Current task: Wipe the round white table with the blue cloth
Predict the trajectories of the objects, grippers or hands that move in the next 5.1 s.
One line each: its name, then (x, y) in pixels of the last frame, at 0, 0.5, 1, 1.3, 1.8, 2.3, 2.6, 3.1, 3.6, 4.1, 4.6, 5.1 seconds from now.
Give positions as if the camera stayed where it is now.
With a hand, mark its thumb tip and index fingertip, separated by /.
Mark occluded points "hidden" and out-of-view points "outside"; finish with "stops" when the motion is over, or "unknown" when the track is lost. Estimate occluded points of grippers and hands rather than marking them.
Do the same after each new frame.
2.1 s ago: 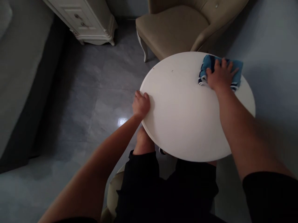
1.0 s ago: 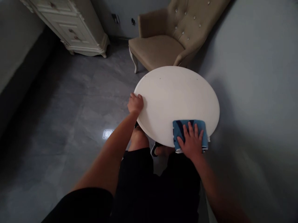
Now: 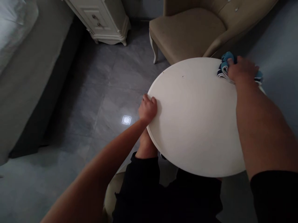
blue patterned cloth: (238, 70) (229, 121) (221, 147) (227, 89) (228, 66) (211, 140) (201, 164) (210, 73) (212, 64) (198, 149) (200, 109) (202, 60)
right hand: (231, 54)/(235, 61) (213, 116)/(223, 104) (203, 142)/(211, 128) (212, 85)/(222, 75) (218, 56)/(227, 53) (196, 136)/(204, 122) (183, 158)/(193, 145) (197, 69)/(205, 61) (200, 56)/(206, 54) (181, 146)/(189, 130) (185, 107)/(193, 95) (190, 50)/(194, 54)

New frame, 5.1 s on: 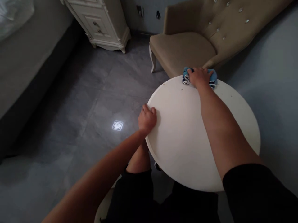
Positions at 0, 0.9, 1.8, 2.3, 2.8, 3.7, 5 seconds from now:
blue patterned cloth: (200, 77) (190, 175) (192, 78) (188, 140) (183, 145) (182, 90) (175, 80)
right hand: (190, 68)/(192, 71) (174, 172)/(178, 155) (182, 70)/(185, 72) (174, 140)/(177, 125) (170, 144)/(173, 128) (170, 89)/(174, 81) (163, 73)/(169, 77)

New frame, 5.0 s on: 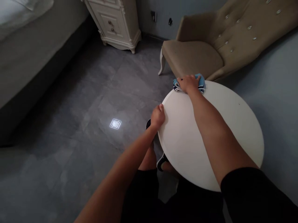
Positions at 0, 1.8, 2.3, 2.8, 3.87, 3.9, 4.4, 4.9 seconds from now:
blue patterned cloth: (189, 84) (175, 100) (176, 168) (166, 110) (254, 131) (257, 131) (221, 186) (167, 135)
left hand: (160, 104)/(163, 109) (153, 110)/(157, 110) unknown
right hand: (179, 76)/(182, 81) (165, 100)/(167, 92) (162, 176)/(159, 160) (152, 111)/(154, 107) unknown

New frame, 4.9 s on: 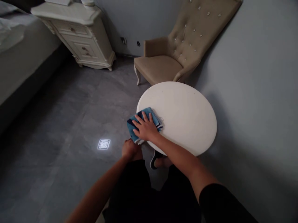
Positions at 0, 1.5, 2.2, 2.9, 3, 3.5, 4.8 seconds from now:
blue patterned cloth: (144, 125) (206, 142) (199, 103) (198, 117) (197, 129) (191, 134) (187, 146)
right hand: (134, 130)/(133, 121) (197, 141)/(200, 130) (191, 100)/(194, 95) (190, 115)/(193, 108) (188, 128)/(191, 119) (182, 133)/(184, 124) (176, 145)/(178, 132)

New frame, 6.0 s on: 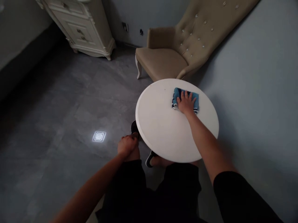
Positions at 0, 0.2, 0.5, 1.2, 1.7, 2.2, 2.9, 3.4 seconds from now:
blue patterned cloth: (185, 100) (183, 125) (179, 156) (178, 90) (177, 117) (167, 132) (170, 89) (161, 140)
right hand: (178, 98)/(182, 92) (174, 124)/(179, 114) (166, 154)/(171, 139) (171, 87)/(176, 82) (168, 115)/(172, 107) (158, 133)/(160, 121) (162, 87)/(167, 81) (150, 142)/(152, 127)

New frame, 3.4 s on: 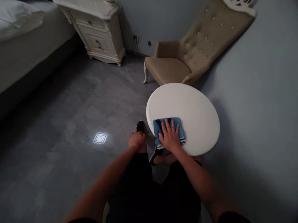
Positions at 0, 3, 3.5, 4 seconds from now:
blue patterned cloth: (169, 133) (173, 95) (174, 142) (212, 130)
right hand: (159, 133)/(161, 121) (166, 92)/(168, 87) (162, 148)/(163, 133) (205, 125)/(208, 120)

